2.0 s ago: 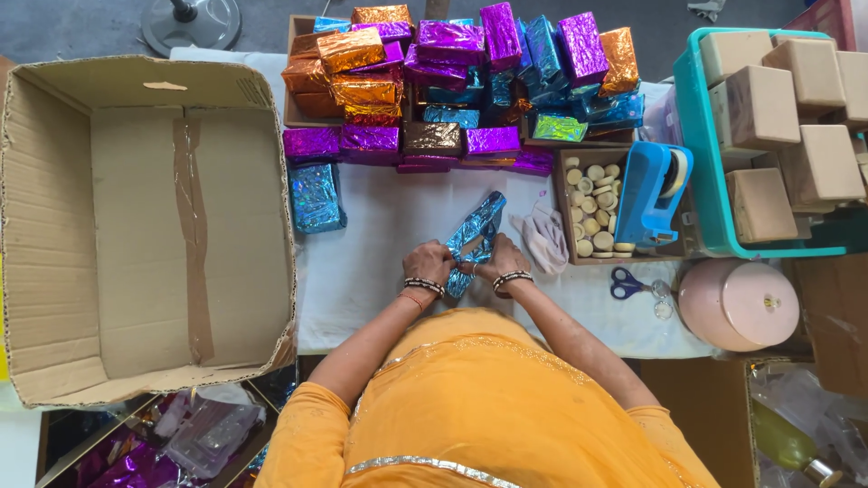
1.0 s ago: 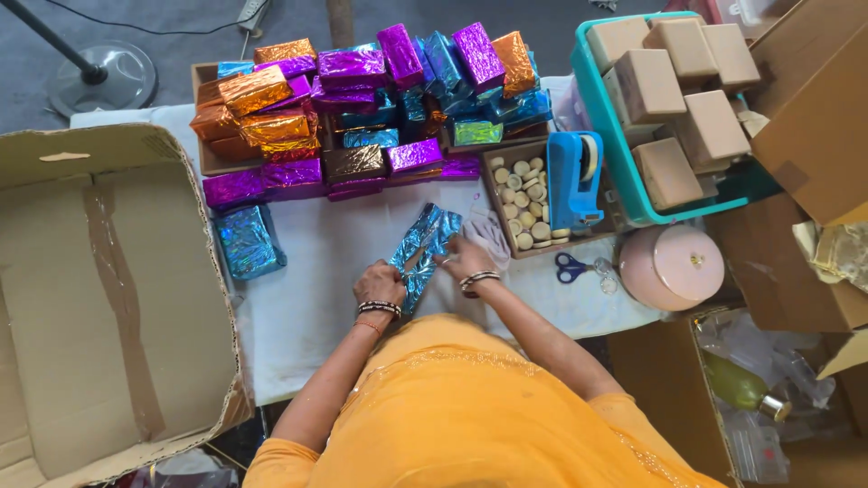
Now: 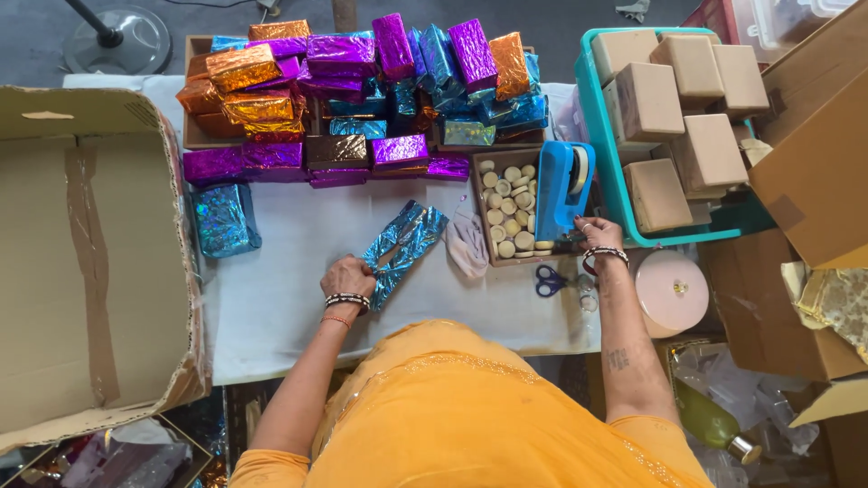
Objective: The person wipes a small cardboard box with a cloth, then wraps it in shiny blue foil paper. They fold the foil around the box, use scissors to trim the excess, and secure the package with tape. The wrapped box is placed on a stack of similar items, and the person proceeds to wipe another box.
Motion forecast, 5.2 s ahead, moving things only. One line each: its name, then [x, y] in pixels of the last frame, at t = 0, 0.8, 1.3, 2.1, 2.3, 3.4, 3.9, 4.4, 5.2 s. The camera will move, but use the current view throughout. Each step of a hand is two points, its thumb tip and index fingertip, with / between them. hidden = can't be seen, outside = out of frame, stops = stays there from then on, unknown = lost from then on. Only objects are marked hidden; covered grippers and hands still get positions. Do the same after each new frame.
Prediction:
left hand: [365, 273]/[367, 271] [368, 274]/[369, 272] [371, 276]/[368, 273] [370, 273]/[371, 272] [373, 273]/[372, 271] [373, 270]/[371, 272] [374, 266]/[360, 255] [376, 267]/[364, 254] [379, 291]/[354, 267]
right hand: [576, 218]/[576, 221] [576, 245]/[576, 251] [571, 247]/[570, 253] [448, 267]/[448, 269] [386, 269]/[391, 272] [383, 268]/[395, 262] [387, 274]/[406, 259] [400, 267]/[413, 256] [406, 269]/[411, 254]

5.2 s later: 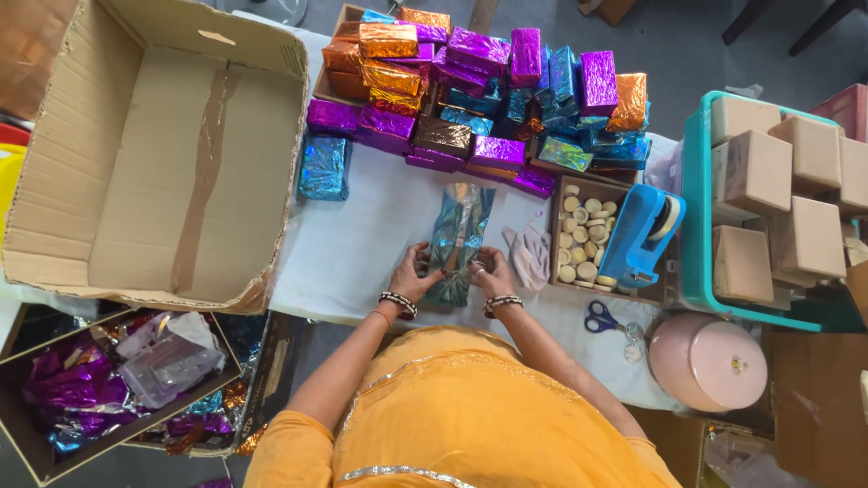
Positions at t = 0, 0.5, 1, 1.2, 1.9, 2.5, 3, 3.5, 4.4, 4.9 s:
blue foil-wrapped box: [457, 247] [441, 259] [437, 256] [444, 255] [439, 256] [446, 258] [448, 239] [448, 240] [442, 245] [442, 245]
left hand: [443, 273]/[426, 245] [439, 255]/[436, 233] [429, 210]/[428, 178] [398, 231]/[399, 200] [444, 250]/[445, 239] [429, 250]/[436, 235] [434, 228]/[440, 213] [438, 234]/[438, 217] [428, 247]/[433, 239] [432, 254]/[439, 246]
right hand: [472, 263]/[479, 250] [459, 263]/[459, 240] [448, 270]/[450, 245] [454, 269]/[457, 245] [451, 256]/[450, 242] [462, 253]/[462, 244] [468, 240]/[469, 229] [462, 240]/[467, 225] [452, 253]/[456, 239] [451, 255]/[449, 244]

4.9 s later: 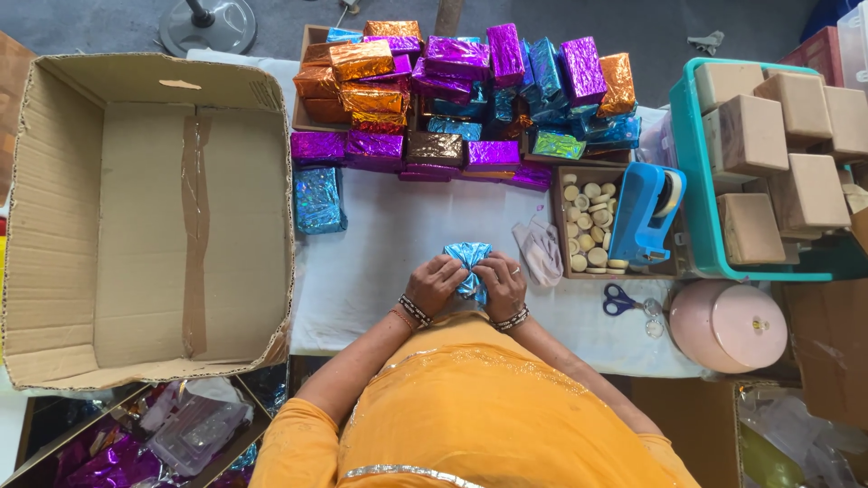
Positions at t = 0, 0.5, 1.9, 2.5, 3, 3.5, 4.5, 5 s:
blue foil-wrapped box: [468, 268] [469, 257] [459, 250] [460, 249] [460, 249] [460, 257] stops
left hand: [459, 278]/[466, 269] [458, 269]/[462, 263] [460, 280]/[453, 242] [457, 279]/[456, 248] [458, 278]/[458, 247] [459, 279]/[462, 253] [457, 270]/[460, 256] [462, 263]/[467, 240]
right hand: [479, 276]/[476, 267] [480, 273]/[473, 259] [462, 266]/[463, 240] [463, 274]/[460, 244] [472, 267]/[461, 254] [473, 249]/[453, 224] [472, 267]/[473, 257] [472, 265]/[468, 259]

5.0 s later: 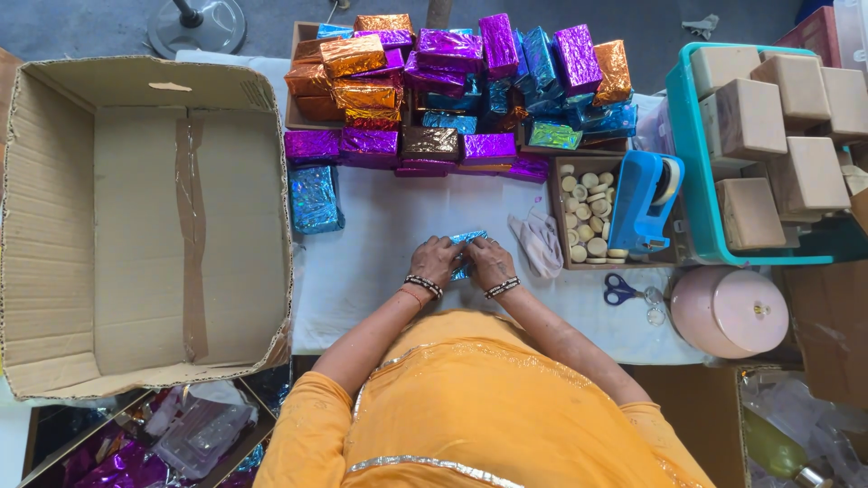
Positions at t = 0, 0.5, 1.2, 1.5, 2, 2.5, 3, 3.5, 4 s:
left hand: [459, 258]/[464, 234] [456, 258]/[462, 256] [458, 257]/[459, 254] [458, 255]/[460, 255] [463, 254]/[468, 247] stops
right hand: [470, 260]/[466, 253] [479, 262]/[468, 249] [475, 255]/[472, 250] [475, 253]/[473, 241] [476, 256]/[472, 250] [477, 260]/[471, 252] [481, 264]/[473, 245] [481, 274]/[473, 252] [521, 267]/[520, 259]

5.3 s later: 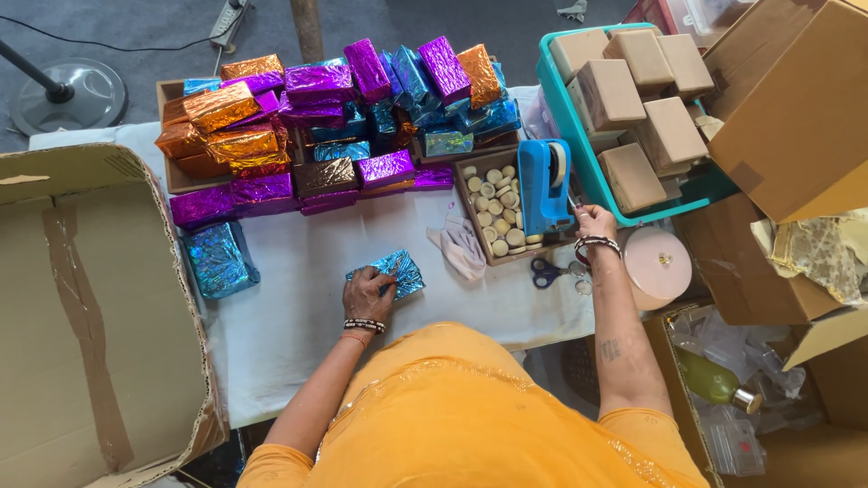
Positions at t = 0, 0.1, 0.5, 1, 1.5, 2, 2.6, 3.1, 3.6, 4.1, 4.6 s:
blue foil-wrapped box: [389, 277] [389, 277] [388, 278] [388, 278] [388, 279] [386, 276] [380, 277] [381, 279] [381, 279] [385, 277] [392, 311]
left hand: [394, 285]/[393, 281] [394, 286]/[393, 282] [394, 287]/[393, 282] [393, 287]/[392, 282] [392, 288]/[391, 284] [393, 287]/[392, 282] [387, 288]/[390, 272] [386, 288]/[390, 276] [382, 294]/[381, 272] [379, 309]/[379, 271] [364, 302]/[375, 296]
right hand: [575, 205]/[574, 211] [577, 211]/[577, 217] [570, 235]/[569, 240] [562, 237]/[562, 245] [573, 247]/[572, 251] [402, 274]/[406, 280] [397, 278]/[406, 284] [397, 288]/[416, 310] [413, 298]/[424, 311] [430, 304]/[435, 317] [417, 315]/[415, 280]

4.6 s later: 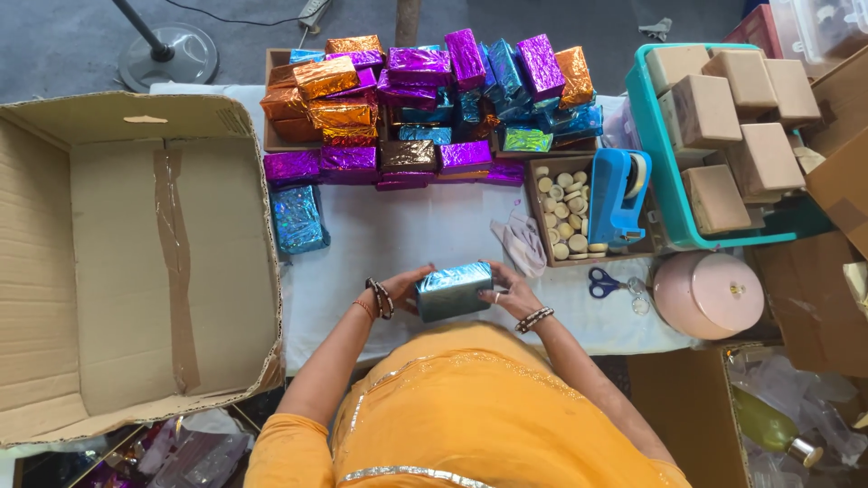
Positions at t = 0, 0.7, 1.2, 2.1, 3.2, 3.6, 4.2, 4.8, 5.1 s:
blue foil-wrapped box: [454, 290] [430, 283] [294, 229] [318, 208] stops
pale pink cloth: [521, 244] [521, 244] [521, 244] [521, 244] [534, 242] [528, 249] [513, 269] [583, 221] [794, 150]
left hand: [433, 276]/[440, 274] [417, 283]/[414, 281] [305, 242]/[308, 249] [299, 262]/[319, 264] [377, 260]/[380, 263] [372, 264]/[375, 265] [400, 281]/[394, 272] [402, 288]/[389, 268] [402, 292]/[389, 272]
right hand: [480, 296]/[480, 263] [488, 287]/[482, 287] [490, 288]/[484, 290] [490, 290]/[485, 291] [541, 273]/[541, 243] [536, 268]/[534, 253] [528, 288]/[521, 265] [607, 236]/[610, 225] [786, 169]/[806, 154]

